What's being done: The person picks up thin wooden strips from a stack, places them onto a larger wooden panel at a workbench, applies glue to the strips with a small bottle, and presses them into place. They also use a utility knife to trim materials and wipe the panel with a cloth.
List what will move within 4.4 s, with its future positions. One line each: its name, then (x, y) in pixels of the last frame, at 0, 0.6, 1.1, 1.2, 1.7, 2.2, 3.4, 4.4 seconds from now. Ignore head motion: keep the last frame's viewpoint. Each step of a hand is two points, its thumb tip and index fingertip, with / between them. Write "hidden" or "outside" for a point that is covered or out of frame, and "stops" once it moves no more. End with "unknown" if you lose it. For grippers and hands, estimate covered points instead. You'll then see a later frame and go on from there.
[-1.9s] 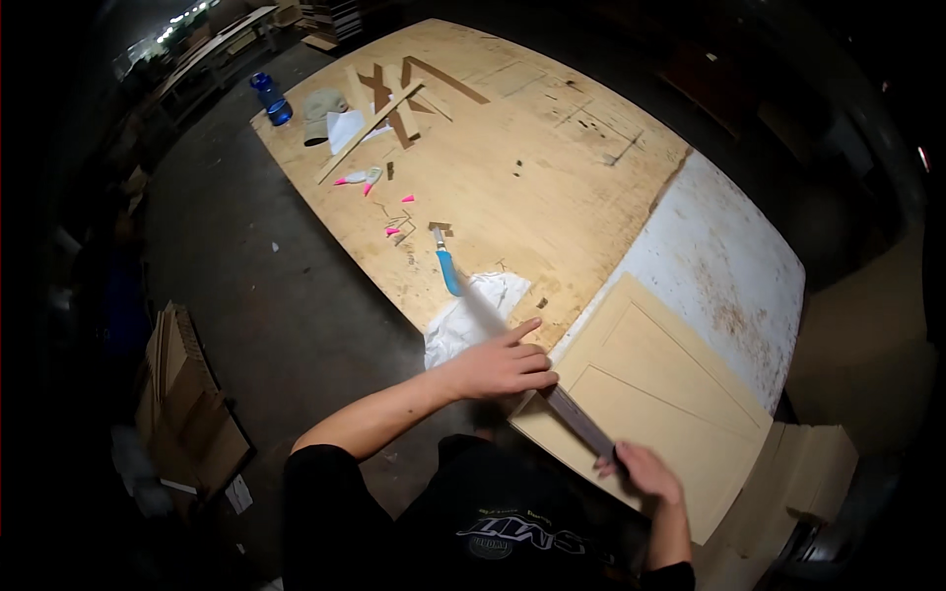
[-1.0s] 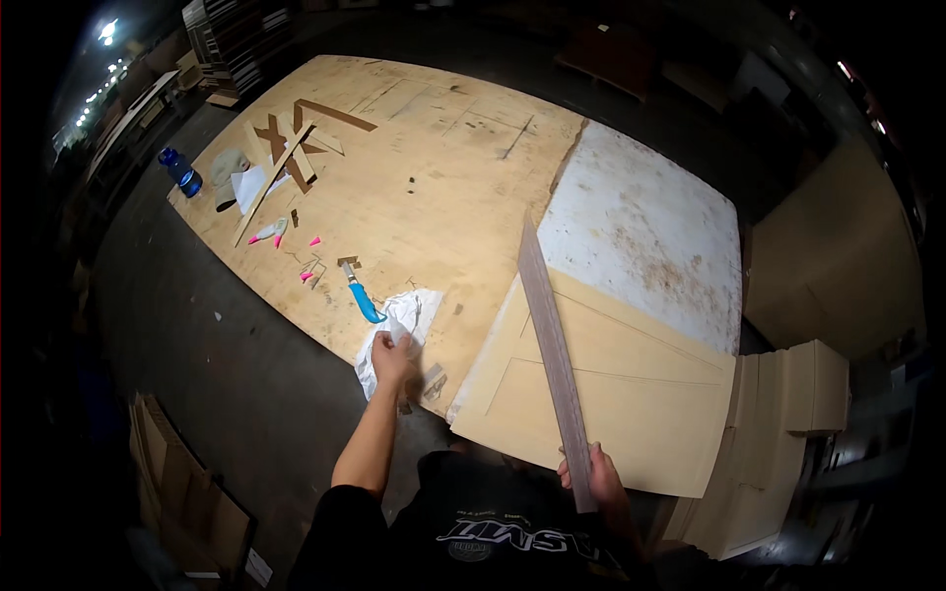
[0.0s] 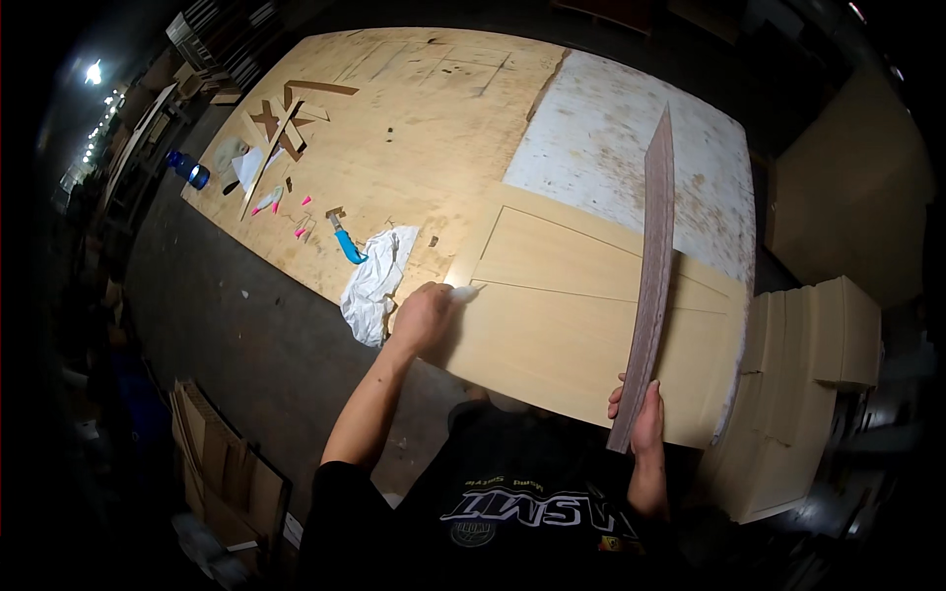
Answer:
long pointed wooden veneer strip: (656, 273) (648, 269) (653, 270) (676, 284) (798, 402) (795, 433) (790, 343) (567, 322)
small white glue bottle: (460, 295) (454, 290) (465, 294) (484, 300) (638, 370) (673, 403) (566, 325) (366, 286)
left hand: (456, 300)/(451, 293) (448, 295)/(446, 287) (459, 298)/(457, 289) (477, 302)/(475, 291) (638, 373)/(639, 360) (675, 406)/(687, 397) (570, 330)/(567, 320) (478, 302)/(464, 274)
right hand: (659, 376)/(620, 375) (653, 373)/(614, 371) (655, 378)/(614, 372) (670, 387)/(629, 377) (742, 466)/(716, 441) (741, 488)/(730, 453) (740, 436)/(715, 419) (642, 389)/(657, 362)

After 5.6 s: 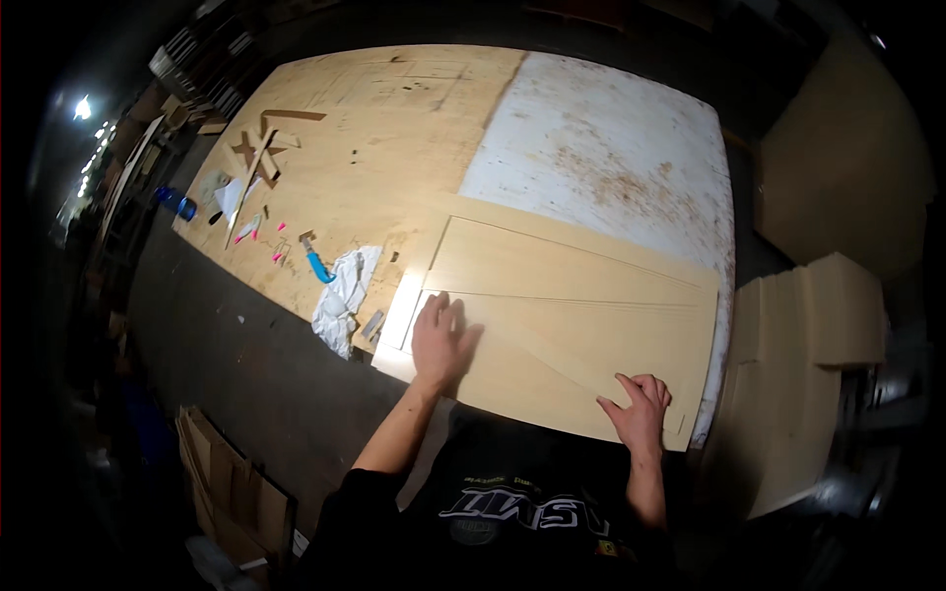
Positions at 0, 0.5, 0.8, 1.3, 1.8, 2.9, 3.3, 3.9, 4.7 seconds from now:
long pointed wooden veneer strip: (547, 355) (546, 355) (560, 361) (558, 358) (555, 358) (565, 362) (525, 351) (507, 342) (504, 328)
left hand: (478, 326)/(460, 302) (474, 325)/(457, 300) (475, 322)/(462, 300) (462, 317)/(450, 295) (457, 315)/(446, 294) (461, 321)/(454, 299) (466, 323)/(445, 292) (428, 284)/(418, 267) (424, 292)/(414, 274)
right hand: (604, 400)/(621, 376) (602, 398)/(617, 374) (603, 400)/(621, 378) (597, 393)/(612, 373) (596, 392)/(612, 370) (661, 396)/(698, 372) (671, 411)/(710, 381) (470, 308)/(479, 274) (454, 300)/(462, 266)

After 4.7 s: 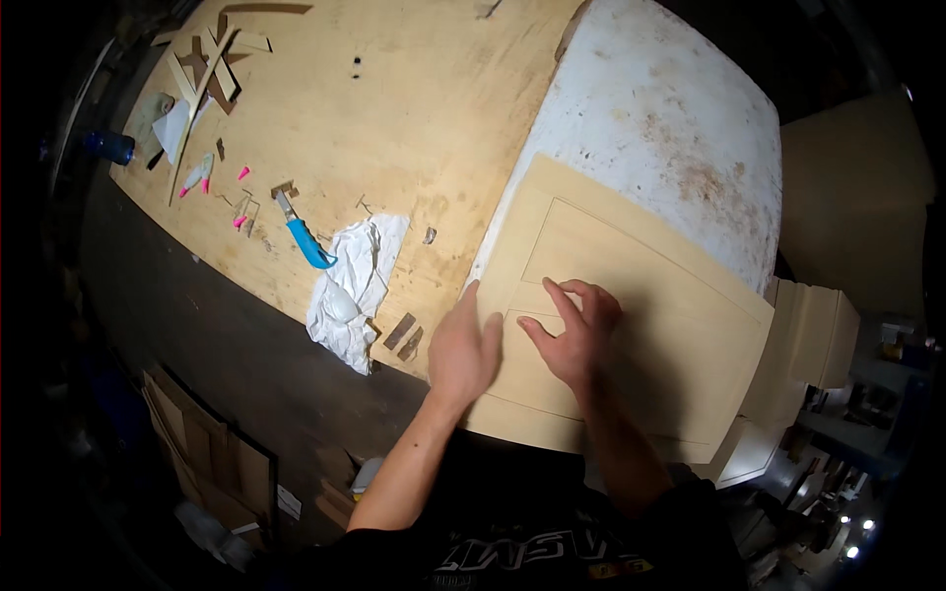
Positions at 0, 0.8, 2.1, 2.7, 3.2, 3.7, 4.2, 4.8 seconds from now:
long pointed wooden veneer strip: (609, 381) (600, 375) (654, 395) (607, 343) (315, 417) (262, 409) (249, 383) (219, 346)
blue-handled utility knife: (303, 236) (303, 236) (303, 236) (303, 236) (303, 236) (303, 236) (293, 230) (329, 336)
left hand: (495, 318)/(473, 283) (488, 310)/(469, 275) (607, 384)/(628, 358) (637, 404)/(652, 380) (178, 427)/(169, 343) (277, 422)/(255, 396) (281, 342)/(273, 329) (264, 337)/(261, 319)
right hand: (527, 321)/(549, 283) (686, 441)/(656, 383) (713, 422)/(720, 416) (676, 429)/(700, 407) (520, 466)/(512, 433) (405, 446)/(393, 419) (295, 248)/(302, 222) (323, 336)/(330, 330)

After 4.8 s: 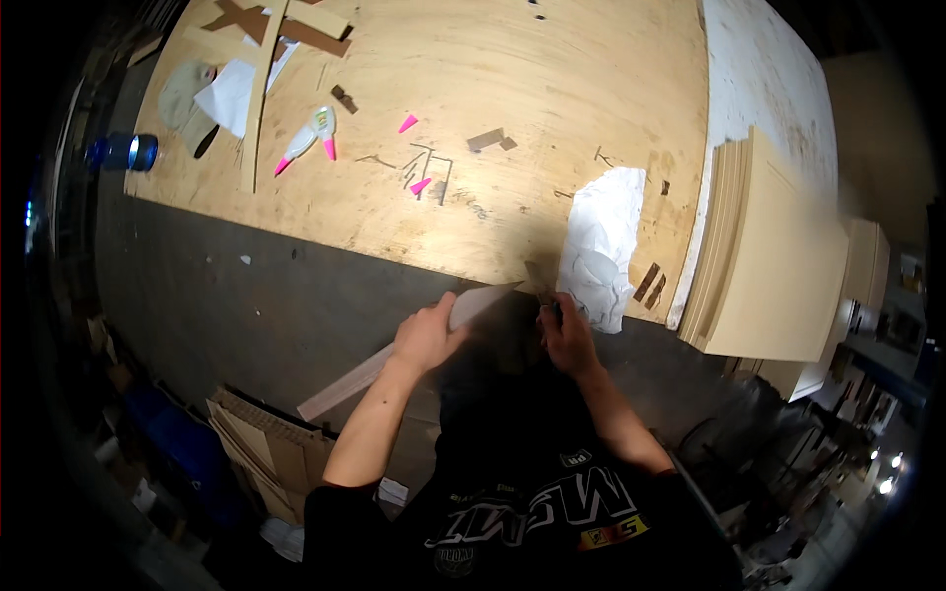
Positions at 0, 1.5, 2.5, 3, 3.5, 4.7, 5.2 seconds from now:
long pointed wooden veneer strip: (393, 356) (381, 340) (377, 344) (377, 343) (372, 346) (428, 355) (475, 366)
blue-handled utility knife: (550, 303) (526, 297) (525, 299) (521, 296) (524, 296) (511, 246) (530, 193)
left hand: (464, 325)/(450, 304) (454, 320)/(442, 294) (451, 323)/(440, 295) (451, 322)/(442, 294) (449, 321)/(439, 290) (457, 347)/(464, 295) (380, 453)/(435, 301)
right hand: (544, 305)/(546, 296) (524, 303)/(532, 304) (523, 306)/(530, 299) (520, 305)/(528, 301) (524, 306)/(531, 294) (514, 269)/(530, 237) (582, 389)/(599, 356)

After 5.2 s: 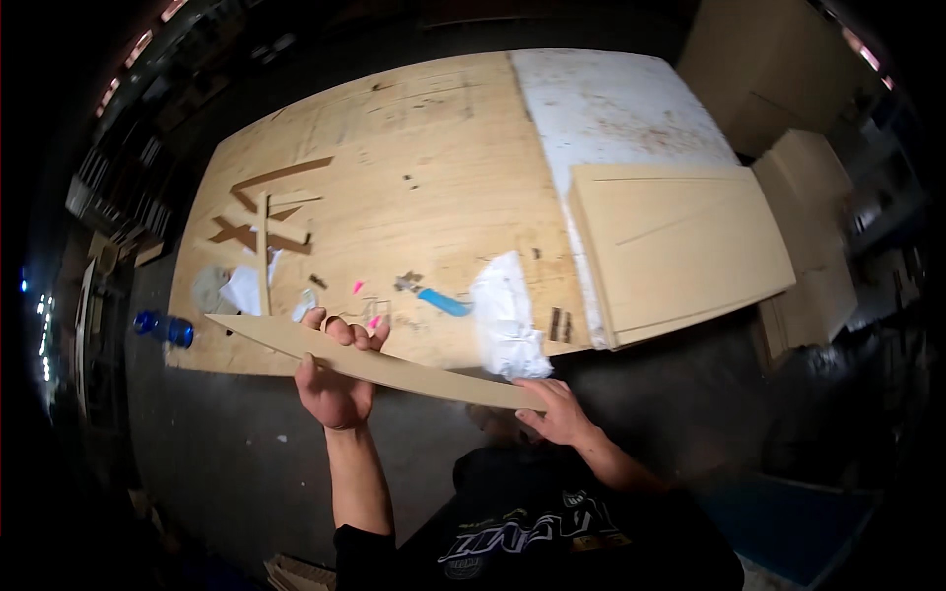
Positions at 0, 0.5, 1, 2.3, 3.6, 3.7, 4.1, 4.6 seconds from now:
long pointed wooden veneer strip: (381, 369) (623, 350) (715, 408) outside hidden hidden (818, 552) (818, 552)
left hand: (308, 358)/(327, 307) (650, 313)/(651, 284) (747, 399)/(756, 388) (750, 578)/(776, 558) (839, 460)/(841, 460) (846, 446)/(847, 448) (861, 429)/(864, 434) (821, 512)/(819, 520)
right hand: (517, 411)/(517, 382) (676, 449)/(646, 468) (661, 515)/(669, 511) outside (696, 493)/(687, 496) (692, 488)/(683, 490) (805, 474)/(800, 476) (785, 474)/(778, 479)

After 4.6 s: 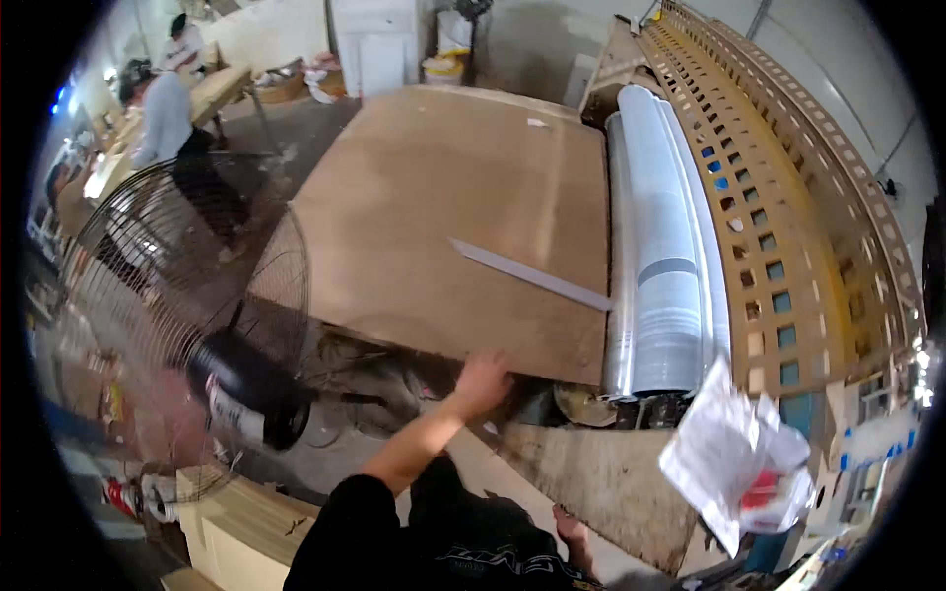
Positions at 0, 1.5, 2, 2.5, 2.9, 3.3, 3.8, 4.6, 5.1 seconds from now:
long pointed wooden veneer strip: (532, 275) outside outside hidden hidden hidden hidden hidden hidden
left hand: (502, 382)/(503, 357) outside outside unknown
right hand: (552, 506)/(555, 497) outside outside unknown

